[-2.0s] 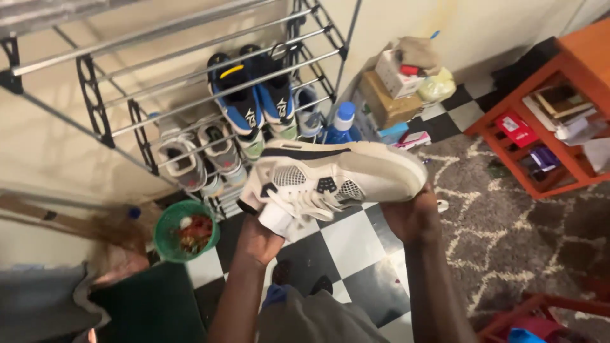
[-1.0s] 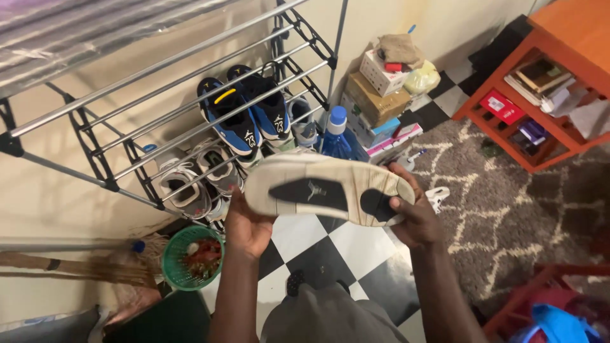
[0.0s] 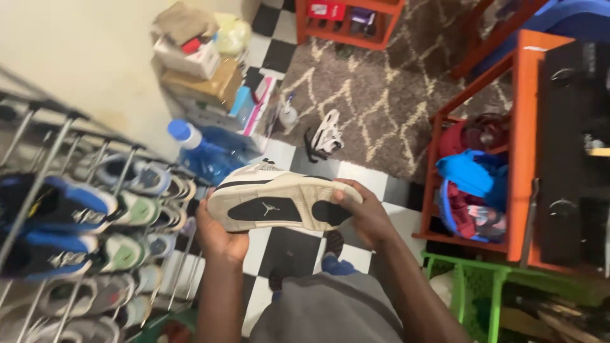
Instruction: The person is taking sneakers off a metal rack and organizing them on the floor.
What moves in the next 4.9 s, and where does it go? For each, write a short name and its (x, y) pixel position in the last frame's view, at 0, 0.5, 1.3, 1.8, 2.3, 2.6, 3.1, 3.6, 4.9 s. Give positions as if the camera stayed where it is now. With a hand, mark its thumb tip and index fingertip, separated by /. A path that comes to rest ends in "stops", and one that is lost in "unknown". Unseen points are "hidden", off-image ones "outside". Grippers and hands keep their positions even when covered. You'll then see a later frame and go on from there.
white and black sneaker: (281, 200) (318, 144) (360, 93) (348, 121) (342, 114) stops
left hand: (202, 201)/(214, 189) (252, 146)/(265, 137) (333, 46)/(333, 55) (322, 90)/(324, 97) (328, 77)/(330, 82) (336, 52)/(337, 58) (324, 13)/(325, 17) (246, 121)/(243, 117) outside
right hand: (338, 194)/(333, 184) (367, 123)/(362, 121) (359, 90)/(352, 99) (351, 110)/(352, 121) (340, 131)/(339, 132) (340, 73)/(337, 76) (348, 37)/(344, 40) (319, 97)/(307, 104) outside/(28, 311)

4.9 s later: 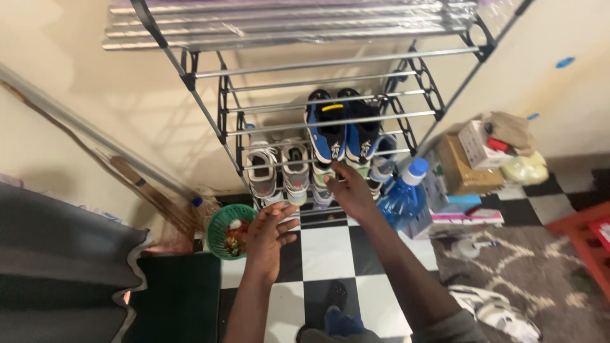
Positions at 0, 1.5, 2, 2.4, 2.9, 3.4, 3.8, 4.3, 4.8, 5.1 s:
blue and black sneaker: (326, 127) (343, 184) (448, 244) (543, 327) (607, 317) (593, 327) outside outside outside outside
left hand: (276, 212)/(283, 205) (330, 160)/(349, 166) (444, 253)/(457, 200) outside/(559, 267) outside (588, 265)/outside (577, 280)/(600, 297) (561, 293)/(564, 297) (546, 290)/(566, 288) (533, 290)/(545, 291)
right hand: (326, 179)/(333, 164) (329, 213)/(345, 197) (479, 285)/(467, 273) outside outside outside outside outside/(567, 336) outside/(595, 328) outside/(591, 324)

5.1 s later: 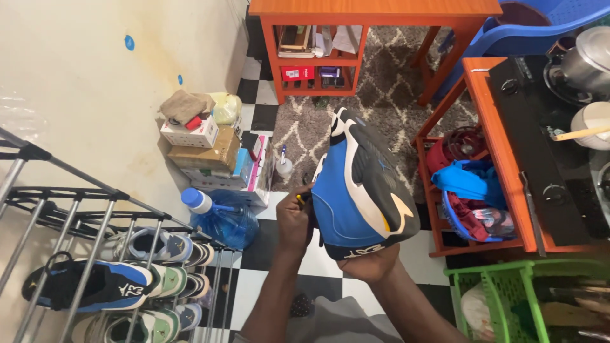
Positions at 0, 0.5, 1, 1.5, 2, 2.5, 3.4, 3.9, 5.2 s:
blue and black sneaker: (362, 189) (375, 181) (376, 194) (380, 217) (333, 210) (365, 175) (362, 193) (357, 156) (357, 156)
left hand: (316, 197)/(317, 187) (304, 200)/(314, 188) (315, 206)/(319, 194) (313, 208)/(322, 199) (313, 172)/(329, 169) (361, 126)/(367, 127) (351, 142)/(344, 146) (350, 138)/(344, 143) (296, 84)/(292, 84)
right hand: (379, 199)/(345, 193) (385, 195)/(346, 188) (383, 209)/(347, 201) (393, 235)/(366, 224) (402, 199)/(402, 191) (428, 156)/(413, 158) (360, 163)/(379, 168) (359, 161)/(368, 159) (344, 74)/(334, 83)

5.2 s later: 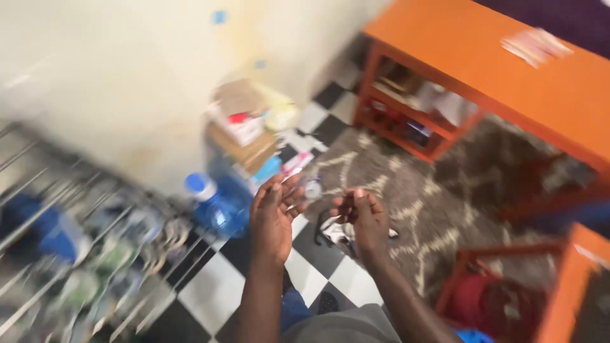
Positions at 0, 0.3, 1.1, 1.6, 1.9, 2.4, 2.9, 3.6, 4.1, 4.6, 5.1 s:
blue and black sneaker: (43, 229) (43, 229) (43, 229) (36, 213) (50, 220) (69, 261) (79, 271) (170, 251) (241, 234) (260, 206) (218, 216)
left hand: (275, 187)/(281, 177) (144, 249)/(153, 231) outside outside outside (5, 285)/(41, 267) (2, 278)/(35, 263) (112, 255)/(149, 246) (154, 226)/(175, 219) (212, 228)/(216, 223) (140, 214)/(171, 208)
right hand: (359, 195)/(344, 195) (268, 209)/(258, 215) outside/(32, 320) (29, 254)/(9, 227) (38, 256)/(30, 239) outside (13, 306)/(22, 285) (140, 288)/(140, 284) (200, 233)/(195, 239) (175, 262)/(184, 257) (245, 254)/(259, 230)

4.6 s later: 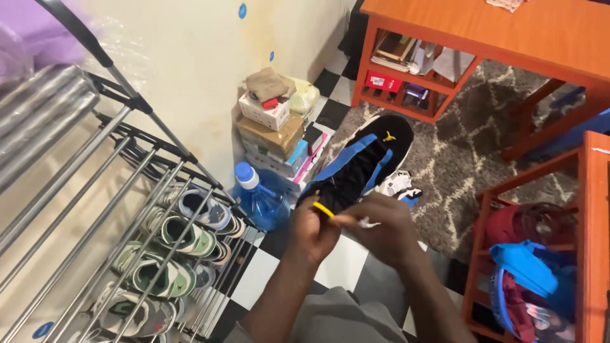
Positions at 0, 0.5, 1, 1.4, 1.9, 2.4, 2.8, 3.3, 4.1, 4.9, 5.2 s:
blue and black sneaker: (360, 167) (332, 182) (328, 185) (323, 188) (314, 196) (311, 200) (314, 210) (291, 204) (393, 242) (370, 195) (355, 174)
left hand: (321, 198)/(327, 191) (279, 185)/(303, 174) (269, 195)/(290, 184) (260, 197)/(291, 181) (246, 200)/(278, 183) (239, 198)/(270, 181) (254, 207)/(281, 194) (224, 190)/(246, 175) (328, 168)/(331, 169) (387, 123)/(387, 130) (388, 119)/(388, 126)
right hand: (338, 217)/(348, 208) (410, 188)/(405, 169) (399, 187)/(399, 175) (355, 190)/(387, 172) (375, 197)/(390, 183) (387, 200)/(362, 192) (349, 252)/(347, 194) (317, 243)/(334, 185) (397, 217)/(389, 221) (395, 157)/(402, 155) (399, 153)/(403, 149)

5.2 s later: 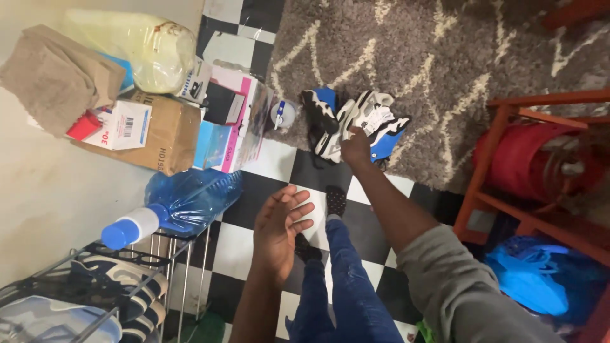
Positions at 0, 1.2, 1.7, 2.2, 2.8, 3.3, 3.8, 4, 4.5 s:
left hand: (286, 198)/(294, 189) outside outside outside outside outside outside outside outside
right hand: (345, 141)/(352, 127) outside outside outside outside outside outside outside outside

